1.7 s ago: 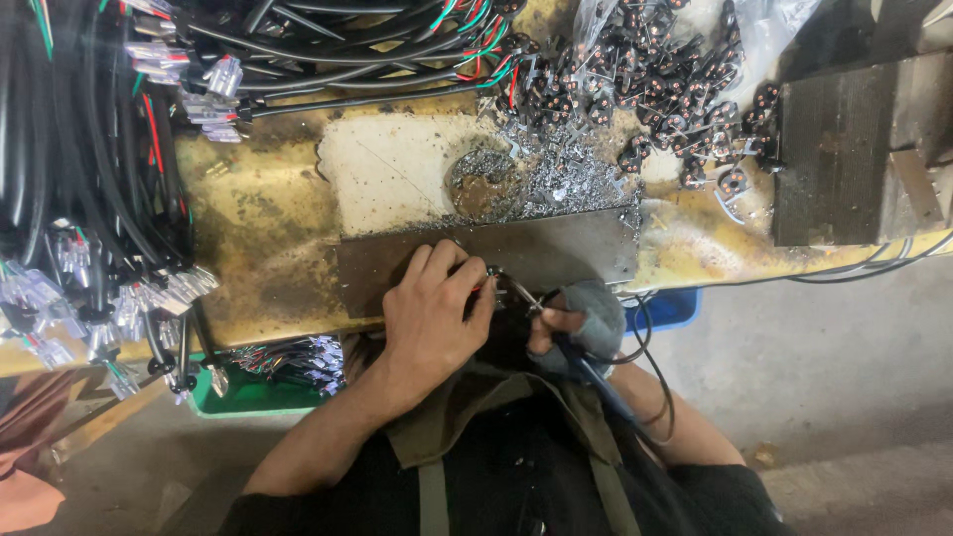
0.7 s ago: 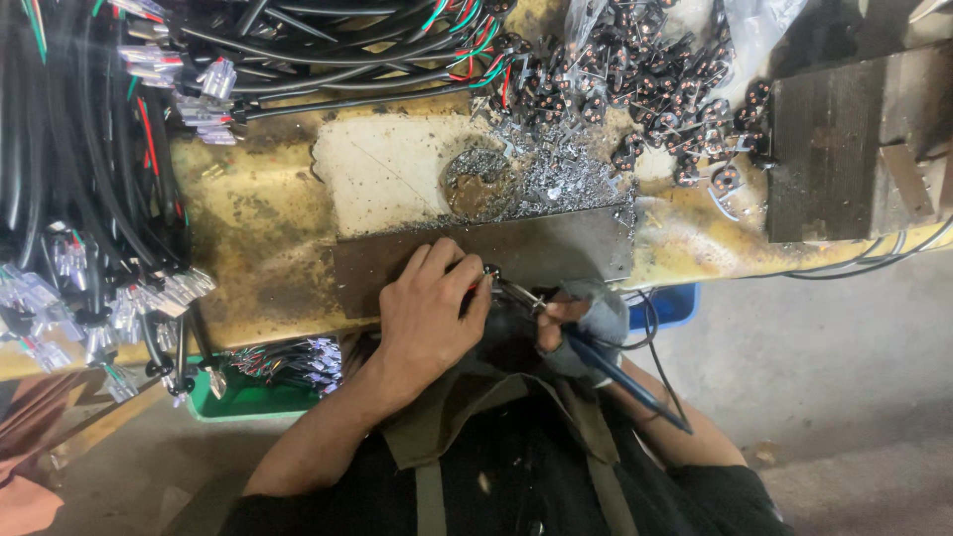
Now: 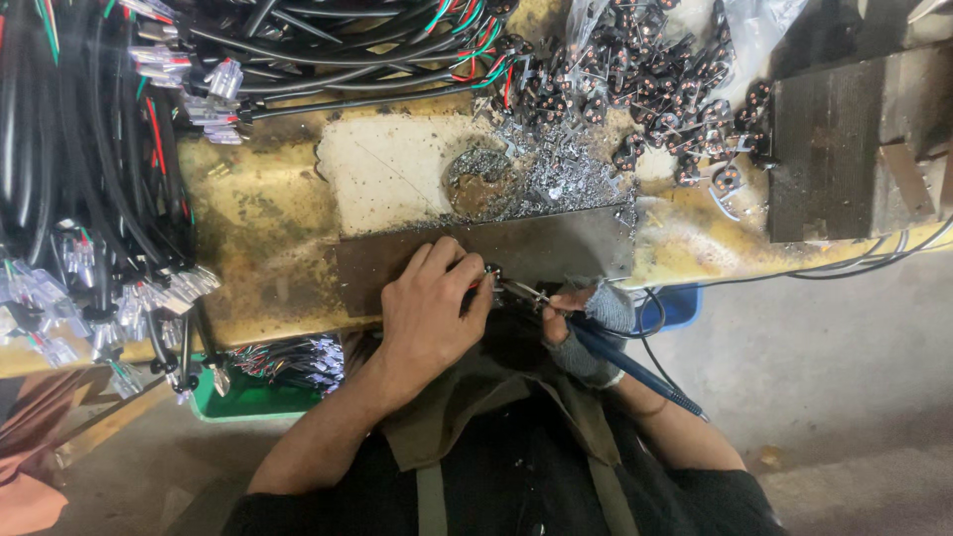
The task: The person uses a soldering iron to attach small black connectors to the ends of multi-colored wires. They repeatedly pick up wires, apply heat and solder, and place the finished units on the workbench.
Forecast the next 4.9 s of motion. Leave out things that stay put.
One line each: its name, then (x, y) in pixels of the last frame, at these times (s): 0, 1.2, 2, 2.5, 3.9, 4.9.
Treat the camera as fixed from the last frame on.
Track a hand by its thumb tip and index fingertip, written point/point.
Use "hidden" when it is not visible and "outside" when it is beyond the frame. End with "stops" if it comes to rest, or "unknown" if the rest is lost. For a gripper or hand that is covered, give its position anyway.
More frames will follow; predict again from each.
blue-handled soldering iron: (599, 347) (626, 286) (614, 265) (580, 298) (563, 288) (587, 285)
small round black connector: hidden hidden (601, 233) (569, 260) (528, 255) (507, 258)
left hand: (489, 280)/(476, 278) (490, 275)/(476, 275) (497, 271)/(482, 273) (497, 274)/(482, 275) outside (123, 262)/(117, 247)
right hand: (553, 310)/(563, 303) (595, 225)/(619, 200) (591, 235)/(607, 180) (535, 260)/(577, 239) (510, 263)/(548, 241) (535, 249)/(556, 229)

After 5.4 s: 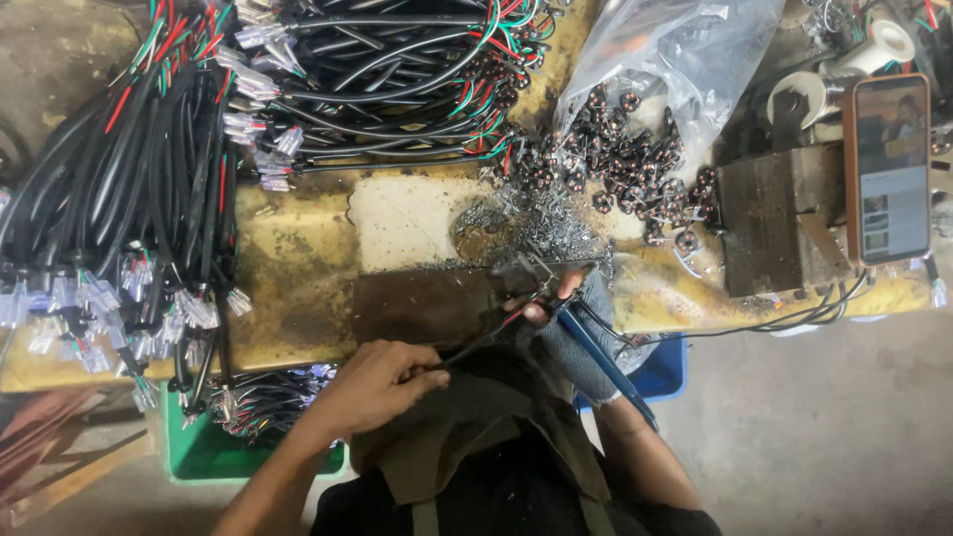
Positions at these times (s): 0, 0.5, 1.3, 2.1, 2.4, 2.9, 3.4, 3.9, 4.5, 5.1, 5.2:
blue-handled soldering iron: (584, 339) (574, 344) (575, 353) (566, 366) (562, 373) (556, 385) (544, 370) (568, 381) (567, 423) (572, 401) (574, 400)
black cable with colored wires: (465, 350) (480, 311) (471, 325) (462, 339) (461, 334) (449, 303) (452, 311) (465, 335) (470, 336) stops
left hand: (452, 379)/(446, 377) (479, 316)/(479, 301) (498, 317)/(492, 305) (489, 328)/(479, 321) (479, 319)/(472, 312) (462, 285)/(457, 284) (474, 295)/(466, 291) (487, 323)/(480, 320) (490, 326)/(479, 319) stops
right hand: (524, 312)/(557, 297) (517, 309)/(559, 290) (510, 337)/(537, 306) (508, 325)/(536, 315) (504, 338)/(512, 331) (518, 339)/(541, 334) (531, 316)/(524, 327) (529, 345)/(556, 330) (534, 379)/(539, 383) (535, 355)/(545, 349) (531, 358)/(542, 353)

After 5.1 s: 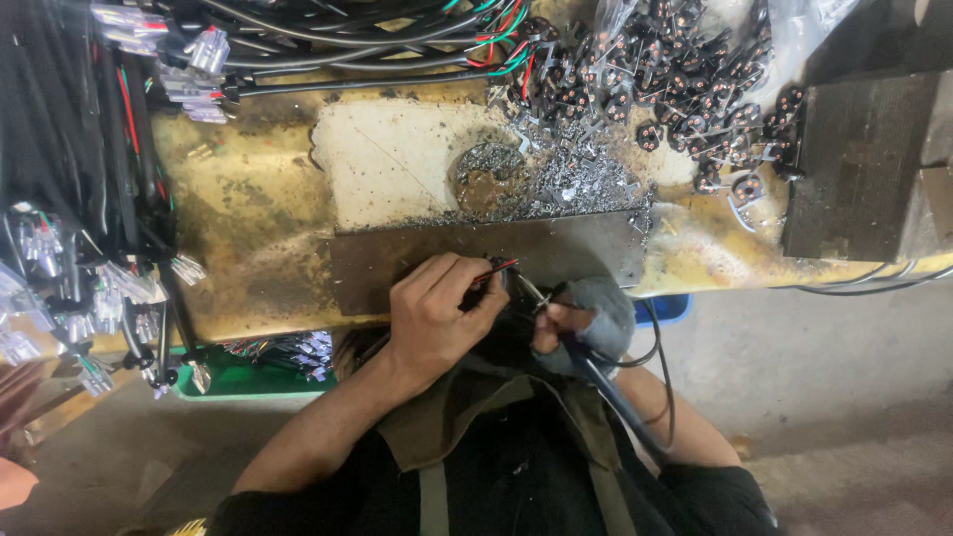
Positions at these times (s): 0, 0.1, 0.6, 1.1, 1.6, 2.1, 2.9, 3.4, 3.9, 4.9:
blue-handled soldering iron: (587, 366) (587, 360) (592, 365) (575, 369) (603, 312) (584, 316) (560, 313) (538, 322) (544, 326) (535, 327)
black cable with colored wires: (475, 289) (475, 288) (473, 290) (473, 290) (473, 286) (474, 282) (459, 295) (427, 257) (441, 272) (440, 298)
small round black connector: (500, 265) (500, 265) (500, 265) (500, 265) (500, 265) (510, 269) (516, 276) (482, 246) (495, 270) (503, 277)
left hand: (497, 278)/(485, 272) (499, 278)/(487, 269) (499, 278)/(485, 272) (501, 277)/(487, 268) (496, 273)/(484, 268) (496, 276)/(480, 269) (497, 280)/(491, 272) (452, 225)/(438, 242) (469, 247)/(453, 260) (470, 290)/(463, 287)
right hand: (546, 311)/(559, 307) (541, 311)/(553, 307) (556, 324)/(565, 317) (542, 306)/(536, 319) (550, 275)/(579, 264) (516, 271)/(524, 269) (509, 281)/(542, 266) (484, 273)/(487, 270) (493, 292)/(522, 276) (498, 309)/(506, 284)

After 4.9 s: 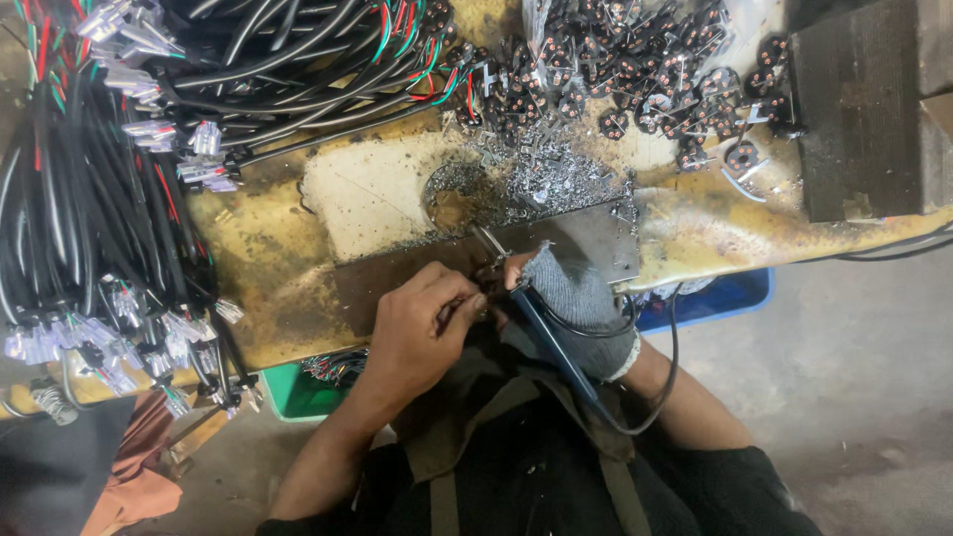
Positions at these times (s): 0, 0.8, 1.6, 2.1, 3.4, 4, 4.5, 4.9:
blue-handled soldering iron: (543, 331) (587, 374) (618, 354) (632, 353) (598, 366) (662, 143) (628, 256) (600, 295)
black cable with colored wires: (448, 313) (470, 308) (473, 310) (473, 309) (473, 308) (478, 300) stops
small round black connector: (488, 286) (498, 286) (500, 284) (500, 283) (500, 283) (501, 278) stops
left hand: (476, 302)/(470, 300) (493, 291)/(479, 289) (496, 291)/(484, 287) (497, 291)/(481, 287) (494, 290)/(479, 289) (498, 282)/(483, 283) stops
right hand: (504, 317)/(510, 291) (544, 330)/(560, 333) (571, 295)/(582, 297) (575, 312)/(582, 303) (550, 310)/(566, 307) (696, 32)/(654, 53) (572, 235)/(596, 195) (589, 240)/(565, 220)

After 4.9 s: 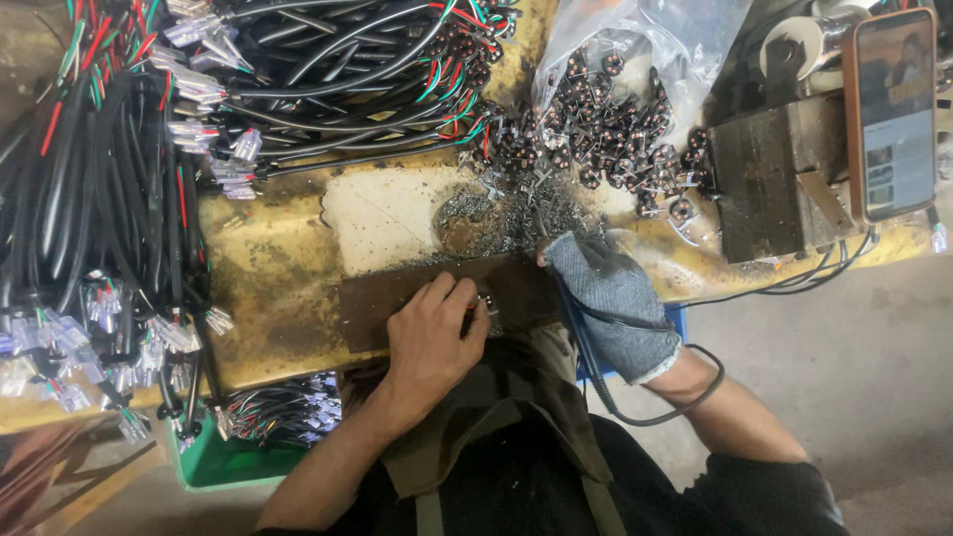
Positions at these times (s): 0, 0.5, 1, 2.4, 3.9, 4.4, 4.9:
blue-handled soldering iron: (575, 320) (542, 355) (553, 332) (550, 330) (578, 330) (569, 328) (560, 341)
black cable with colored wires: (468, 320) (466, 322) (470, 321) (272, 44) stops
small round black connector: (542, 253) (523, 270) (508, 284) (494, 287) (483, 291) stops
left hand: (483, 306)/(470, 305) (482, 314)/(468, 312) (480, 310)/(467, 310) (279, 206)/(215, 158) (482, 318)/(478, 310) (486, 318)/(474, 306) (480, 315)/(471, 306)
right hand: (564, 274)/(547, 256) (533, 300)/(524, 286) (497, 300)/(530, 277) (498, 293)/(531, 279) (504, 306)/(533, 280) (503, 304)/(539, 274) (496, 302)/(529, 287)

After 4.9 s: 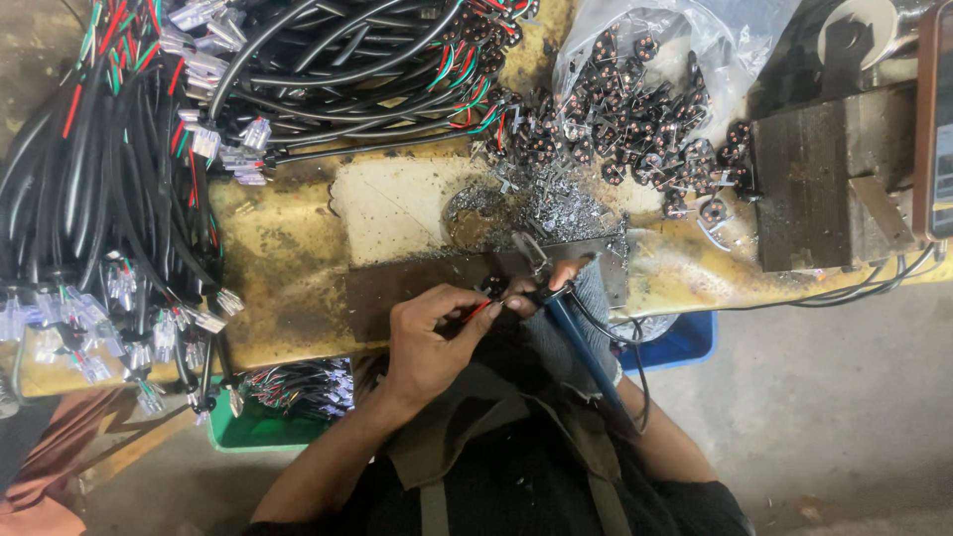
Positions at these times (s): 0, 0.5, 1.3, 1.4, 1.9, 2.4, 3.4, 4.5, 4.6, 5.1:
blue-handled soldering iron: (576, 339) (579, 339) (550, 349) (544, 351) (592, 367) (604, 374) (583, 388) (572, 371) (581, 356) (556, 329)
black cable with colored wires: (456, 322) (461, 325) (443, 273) (442, 283) (457, 316) (461, 316) (470, 312) stops
left hand: (493, 309)/(484, 300) (496, 309)/(487, 299) (464, 260)/(449, 261) (467, 274)/(452, 277) (484, 299)/(474, 297) (487, 298)/(477, 297) (490, 298)/(478, 295) (492, 298)/(477, 294) (491, 298)/(477, 295) (483, 296)/(470, 295)
right hand: (513, 296)/(548, 282) (512, 299)/(551, 278) (520, 308)/(520, 300) (515, 308)/(514, 304) (535, 320)/(553, 309) (558, 317)/(564, 322) (537, 336)/(549, 333) (535, 332)/(567, 320) (539, 324)/(553, 304) (487, 295)/(512, 279)

